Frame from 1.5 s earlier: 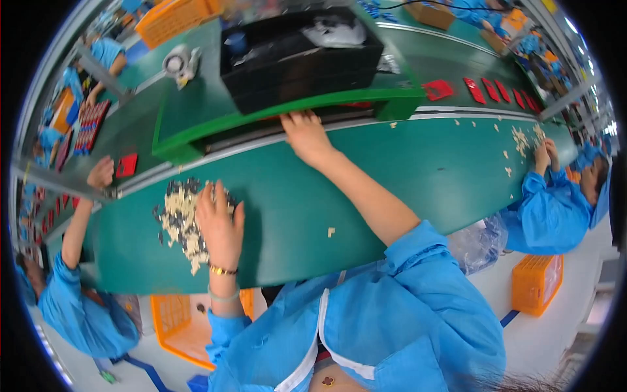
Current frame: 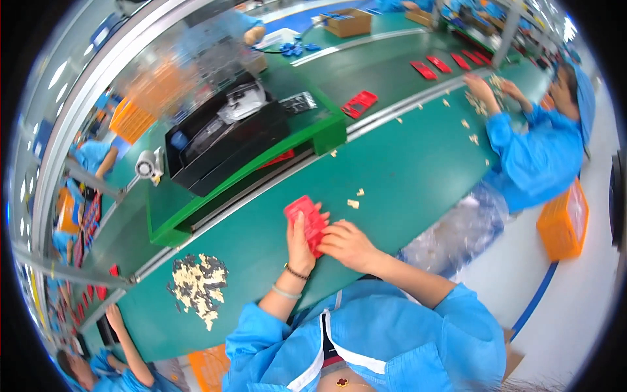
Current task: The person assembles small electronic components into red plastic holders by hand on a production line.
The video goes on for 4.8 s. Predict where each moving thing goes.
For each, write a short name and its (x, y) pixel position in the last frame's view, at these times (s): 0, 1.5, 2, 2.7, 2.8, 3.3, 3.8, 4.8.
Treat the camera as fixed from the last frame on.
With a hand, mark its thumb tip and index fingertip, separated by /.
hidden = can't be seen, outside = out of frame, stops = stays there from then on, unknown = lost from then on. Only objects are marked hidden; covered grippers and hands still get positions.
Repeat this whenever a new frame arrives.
red plastic holder: (307, 223) (293, 271) (285, 277) (285, 277) (285, 277) (285, 277) (285, 277) (304, 266)
small black adhesive component: hidden hidden (241, 268) (271, 265) (276, 264) (289, 273) (287, 272) (295, 246)
left hand: (300, 213)/(305, 202) (223, 273)/(217, 272) (241, 268)/(241, 267) (267, 270)/(264, 268) (273, 276)/(271, 278) (287, 273)/(281, 273) (286, 273)/(280, 273) (317, 275)/(301, 254)
right hand: (330, 254)/(318, 247) (315, 281)/(298, 274) (244, 268)/(235, 259) (274, 264)/(270, 263) (281, 259)/(279, 261) (297, 270)/(291, 262) (291, 273)/(292, 264) (297, 241)/(302, 241)

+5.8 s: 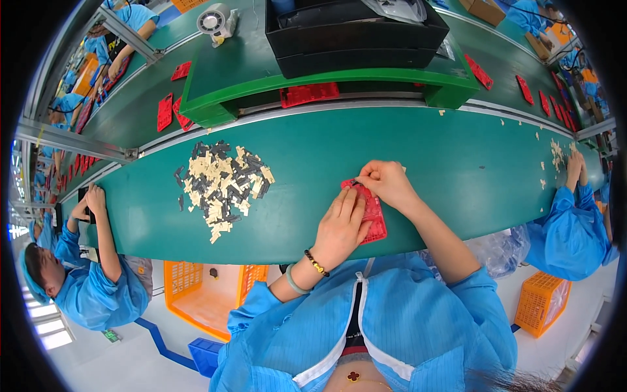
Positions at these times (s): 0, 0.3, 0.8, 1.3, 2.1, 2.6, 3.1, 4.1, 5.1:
red plastic holder: (364, 210) (365, 210) (365, 211) (368, 214) (328, 102) (304, 98) (326, 95) stops
red plastic holder: (525, 89) (525, 89) (525, 89) (525, 89) (525, 89) (525, 89) (525, 89) (466, 153) (350, 215)
left hand: (368, 221)/(361, 196) (367, 222)/(362, 196) (367, 220)/(364, 195) (371, 195)/(366, 176) (313, 194)/(299, 161) (349, 111)/(331, 85) (369, 110)/(362, 93) (256, 165)/(253, 156) (303, 210)/(306, 202)
right hand: (359, 180)/(363, 180) (358, 179)/(362, 182) (377, 184)/(377, 178) (371, 242)/(373, 231) (353, 146)/(362, 111) (498, 222)/(514, 217) (487, 142)/(489, 135) (454, 180)/(455, 174) (314, 184)/(305, 174)

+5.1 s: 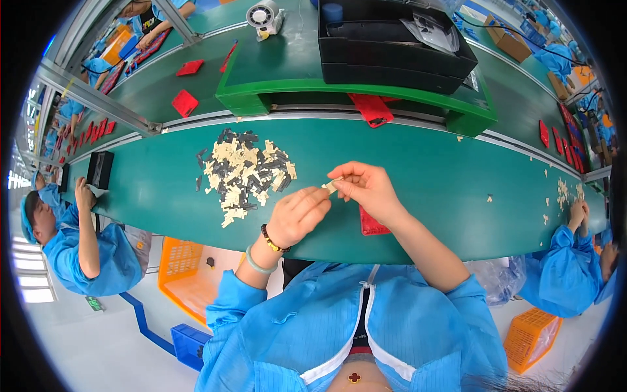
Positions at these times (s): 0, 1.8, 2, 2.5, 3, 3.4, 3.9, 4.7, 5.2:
red plastic holder: (373, 218) (373, 218) (373, 218) (373, 218) (374, 199) (374, 199) (377, 199) (372, 201) (373, 214)
small black adhesive component: (331, 185) (364, 206) (366, 206) (366, 196) (379, 175) (372, 176) (372, 177) hidden hidden
left hand: (321, 208)/(326, 200) (354, 212)/(360, 204) (356, 202)/(360, 196) (359, 194)/(368, 177) (374, 218)/(373, 190) (375, 220)/(374, 192) (372, 219)/(373, 191) (383, 200)/(381, 179) (389, 211)/(389, 190)
right hand: (335, 185)/(328, 174) (368, 212)/(377, 203) (371, 212)/(381, 205) (371, 204)/(374, 194) (384, 170)/(384, 175) (377, 174)/(379, 177) (379, 176)/(381, 175) (400, 232)/(400, 211) (403, 233)/(404, 213)

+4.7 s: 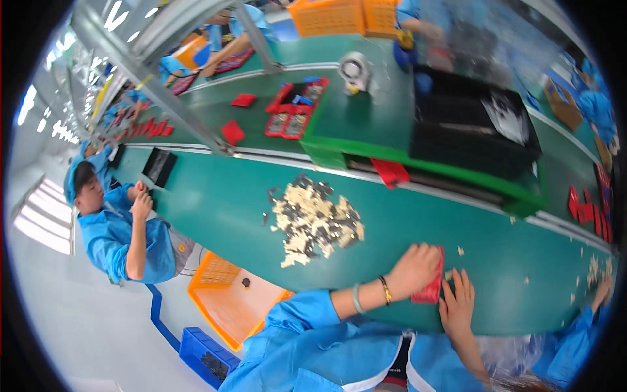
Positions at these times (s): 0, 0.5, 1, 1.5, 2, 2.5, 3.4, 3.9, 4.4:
red plastic holder: (429, 276) (429, 292) (417, 274) hidden hidden hidden hidden hidden hidden
red plastic holder: (573, 203) (573, 203) (573, 203) (573, 203) (573, 203) (573, 203) (557, 207) (449, 272) (418, 278)
left hand: (433, 270)/(436, 251) (436, 280)/(440, 261) (416, 314)/(432, 288) (454, 203)/(466, 192) outside (362, 238)/(363, 221) (326, 229)/(323, 227) (329, 219)/(329, 218) (343, 228)/(339, 224)
right hand: (441, 301)/(446, 282) (443, 302)/(449, 283) (459, 258)/(473, 235) (524, 338)/(537, 332) (514, 248)/(514, 232) (560, 223)/(564, 209) (550, 217)/(552, 207) (448, 297)/(444, 286) (412, 304)/(409, 295)

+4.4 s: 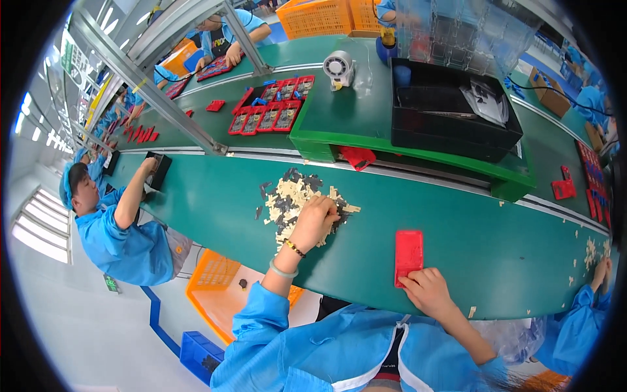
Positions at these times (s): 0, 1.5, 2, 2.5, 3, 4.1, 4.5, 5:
small black adhesive component: hidden (402, 248) (406, 263) (408, 270) (412, 263) (407, 230) stops
left hand: (336, 217)/(332, 212) (399, 256)/(401, 253) (402, 268)/(403, 263) (403, 269)/(407, 264) (405, 262)/(417, 250) (406, 267)/(408, 245) unknown
right hand: (406, 289)/(403, 279) (410, 252)/(412, 246) (488, 249)/(492, 244) (408, 272)/(418, 264) (420, 271)/(419, 261) (408, 228)/(412, 231) stops

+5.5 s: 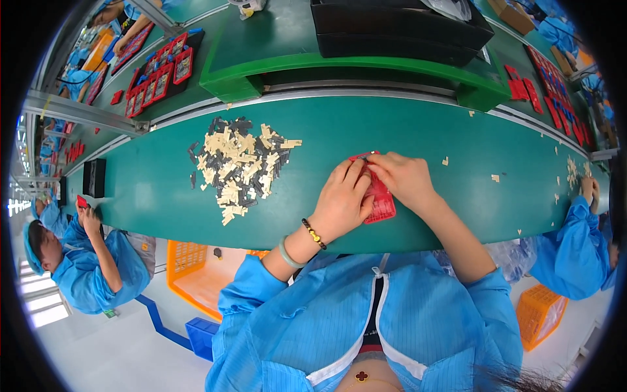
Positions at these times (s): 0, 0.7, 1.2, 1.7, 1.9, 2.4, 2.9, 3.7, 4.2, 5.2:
red plastic holder: (374, 188) (366, 189) (363, 106) hidden hidden hidden hidden hidden hidden hidden
red plastic holder: hidden (517, 79) (517, 79) (517, 79) (517, 79) (517, 79) (507, 86) (419, 167) (392, 203) (399, 199)
small black adhesive component: hidden hidden hidden hidden hidden hidden hidden hidden (268, 165) (372, 190)
left hand: (370, 197)/(369, 173) (368, 171)/(368, 153) (296, 169)/(275, 142) (277, 164)/(274, 152) (273, 160)/(274, 155) (411, 240)/(434, 229) (430, 233)/(448, 213) (250, 173)/(251, 163) (269, 167)/(270, 164) (371, 206)/(369, 206)
right hand: (374, 164)/(374, 157) (374, 224)/(372, 212) (369, 139)/(374, 126) (483, 179)/(499, 167) (517, 220)/(531, 217) (505, 108)/(518, 96) (498, 99)/(504, 90) (417, 200)/(410, 195) (373, 231)/(378, 227) (375, 186)/(369, 183)

